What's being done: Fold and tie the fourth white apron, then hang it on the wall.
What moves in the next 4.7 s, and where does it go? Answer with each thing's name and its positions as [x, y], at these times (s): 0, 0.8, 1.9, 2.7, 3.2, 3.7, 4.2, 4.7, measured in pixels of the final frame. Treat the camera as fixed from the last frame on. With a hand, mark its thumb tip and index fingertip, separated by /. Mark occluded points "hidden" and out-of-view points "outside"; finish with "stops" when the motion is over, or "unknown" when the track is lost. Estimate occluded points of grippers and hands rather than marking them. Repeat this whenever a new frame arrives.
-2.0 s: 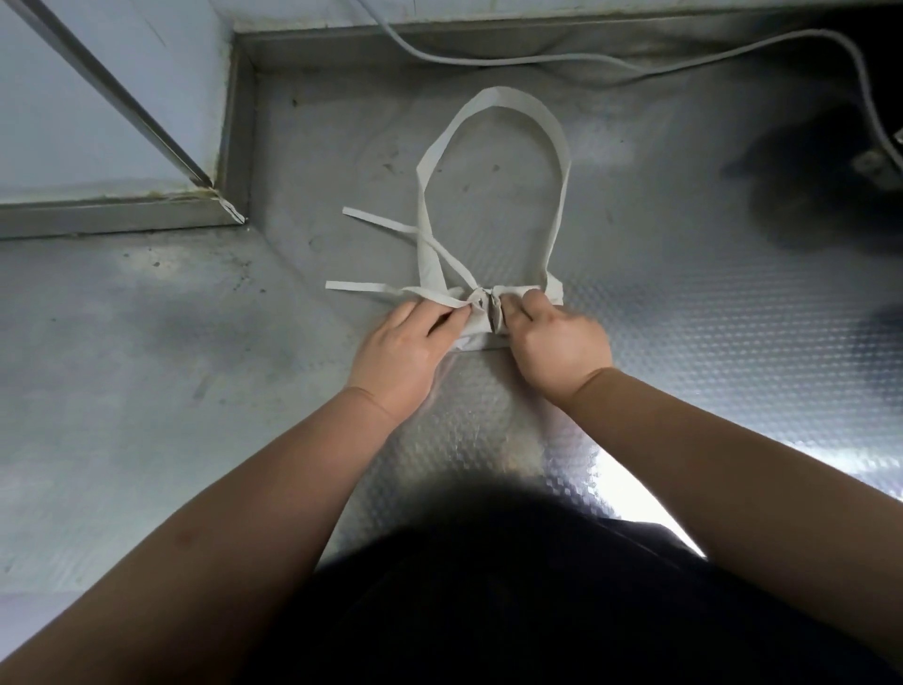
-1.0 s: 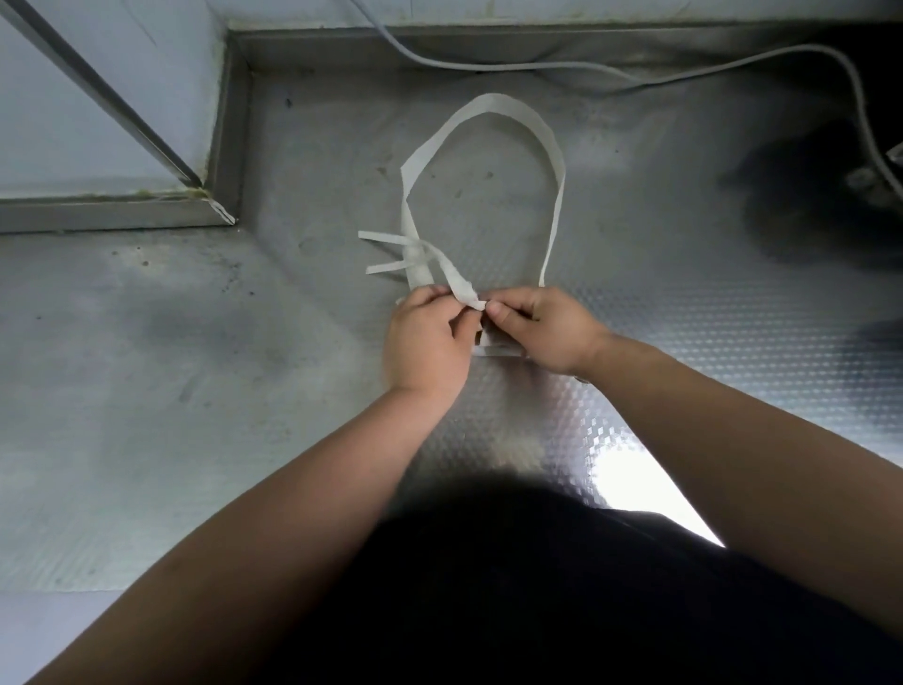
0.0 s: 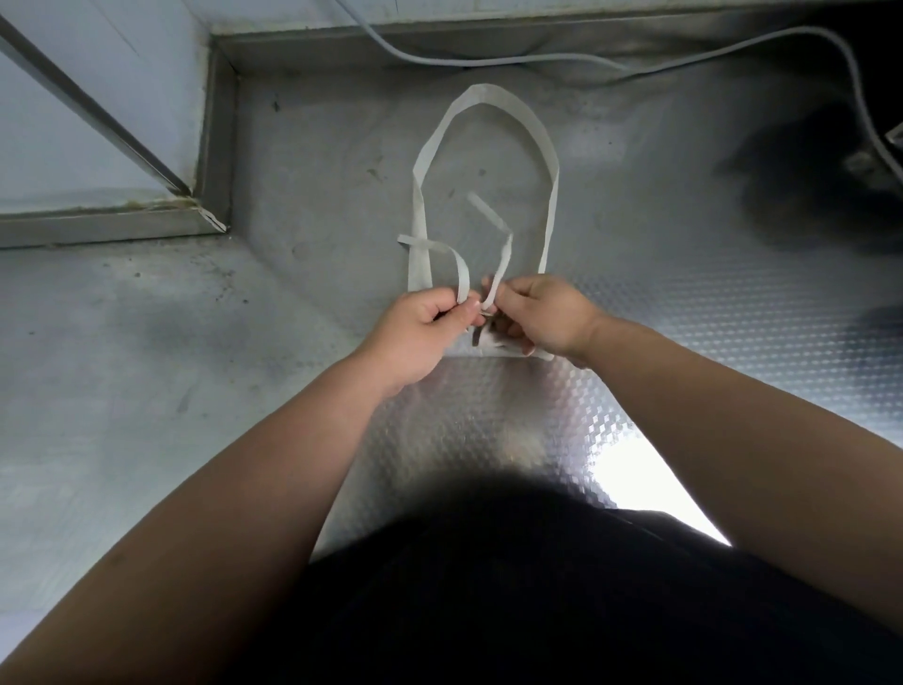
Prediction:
folded white apron: [480, 328] [475, 330] [479, 332] [478, 341] [480, 345] [472, 341] [474, 338] [458, 321]
left hand: [474, 300]/[494, 305] [474, 305]/[482, 295] [400, 312]/[400, 317] [399, 337]/[395, 354] [409, 358]/[414, 345] [418, 372]/[415, 346] [416, 341]/[408, 352] [387, 279]/[385, 310]
right hand: [478, 280]/[484, 317] [480, 278]/[488, 287] [548, 306]/[566, 338] [556, 330]/[558, 334] [553, 331]/[543, 321] [523, 362]/[528, 347] [532, 343]/[523, 331] [486, 342]/[517, 340]

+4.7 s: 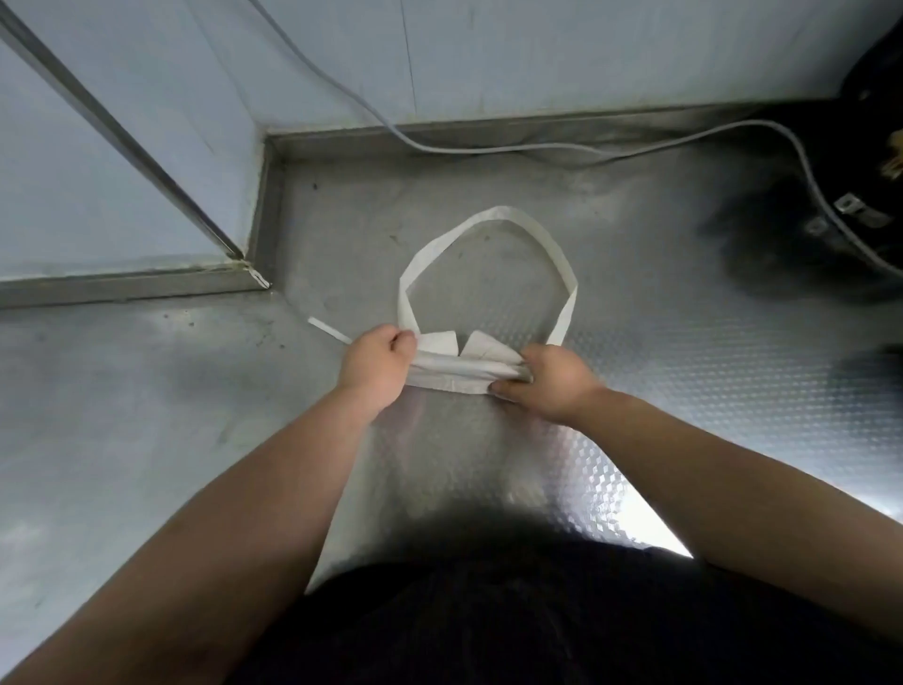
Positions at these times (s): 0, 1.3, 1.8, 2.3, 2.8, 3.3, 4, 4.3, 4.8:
folded white apron: [466, 364] [471, 352] [483, 359] [473, 353] [482, 387] [479, 393] [480, 398] [478, 408] [478, 409]
left hand: [404, 329]/[402, 355] [464, 354]/[406, 341] [476, 361]/[439, 350] [469, 372]/[452, 369] [477, 377]/[456, 345] [444, 386]/[476, 388] [462, 370]/[473, 362] [467, 383]/[478, 364] [469, 383]/[462, 384]
right hand: [490, 382]/[517, 381] [481, 342]/[507, 360] [490, 353]/[517, 376] [472, 357]/[509, 376] [473, 368]/[500, 368] [520, 378]/[497, 375] [481, 365]/[480, 383] [474, 375]/[479, 397] [468, 372]/[480, 398]

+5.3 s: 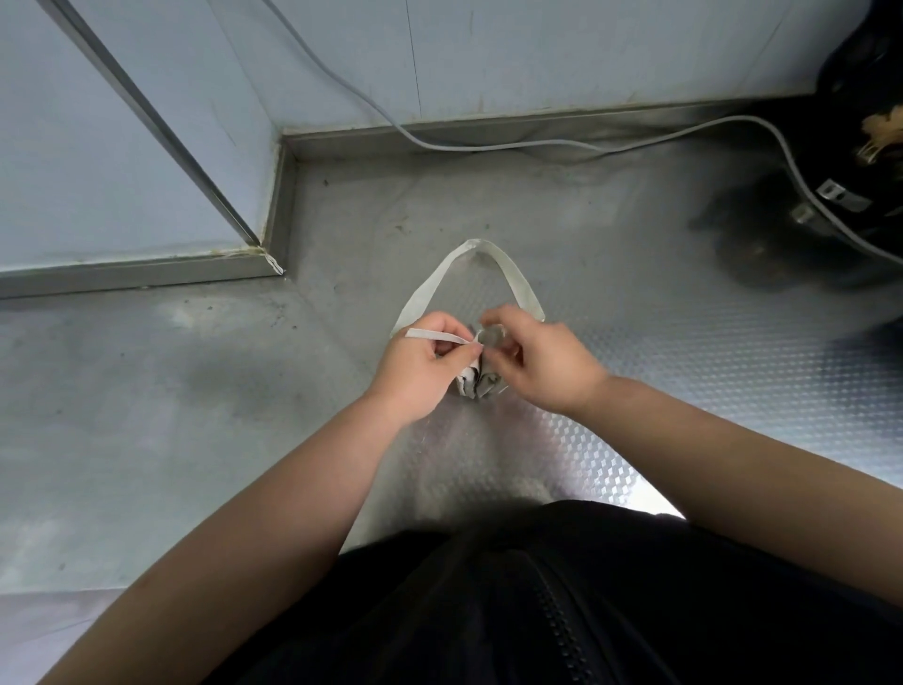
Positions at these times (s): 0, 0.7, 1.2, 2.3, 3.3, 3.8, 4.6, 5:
folded white apron: [480, 371] [475, 359] [468, 363] [476, 363] [485, 364] [478, 356] stops
left hand: [477, 344]/[472, 345] [473, 336]/[471, 338] [463, 329]/[461, 334] [468, 323]/[467, 325] [437, 346]/[442, 352] [441, 323]/[448, 329] [445, 330]/[456, 336] [458, 315]/[464, 328]
right hand: [486, 346]/[482, 323] [482, 329]/[471, 338] [482, 347]/[469, 352] [478, 316]/[481, 328] [518, 314]/[514, 333] [477, 326]/[484, 347] [492, 318]/[497, 333] [473, 324]/[485, 345]

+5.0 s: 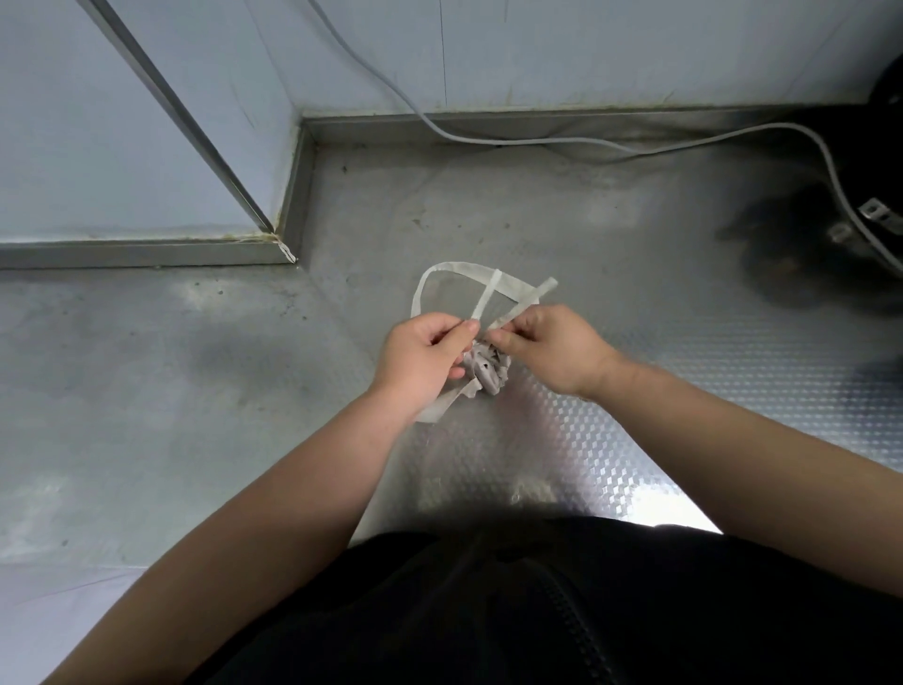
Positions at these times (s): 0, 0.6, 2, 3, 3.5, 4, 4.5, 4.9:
folded white apron: [487, 364] [492, 366] [478, 362] [412, 304] [329, 454] outside hidden hidden
left hand: [472, 320]/[476, 335] [482, 338]/[483, 321] [442, 343]/[446, 341] [404, 280]/[395, 283] [298, 360]/[328, 361] outside unknown
right hand: [487, 330]/[497, 353] [490, 318]/[496, 330] [525, 335]/[511, 340] [489, 376]/[498, 373] [508, 374]/[504, 362] [295, 513]/[275, 655] unknown

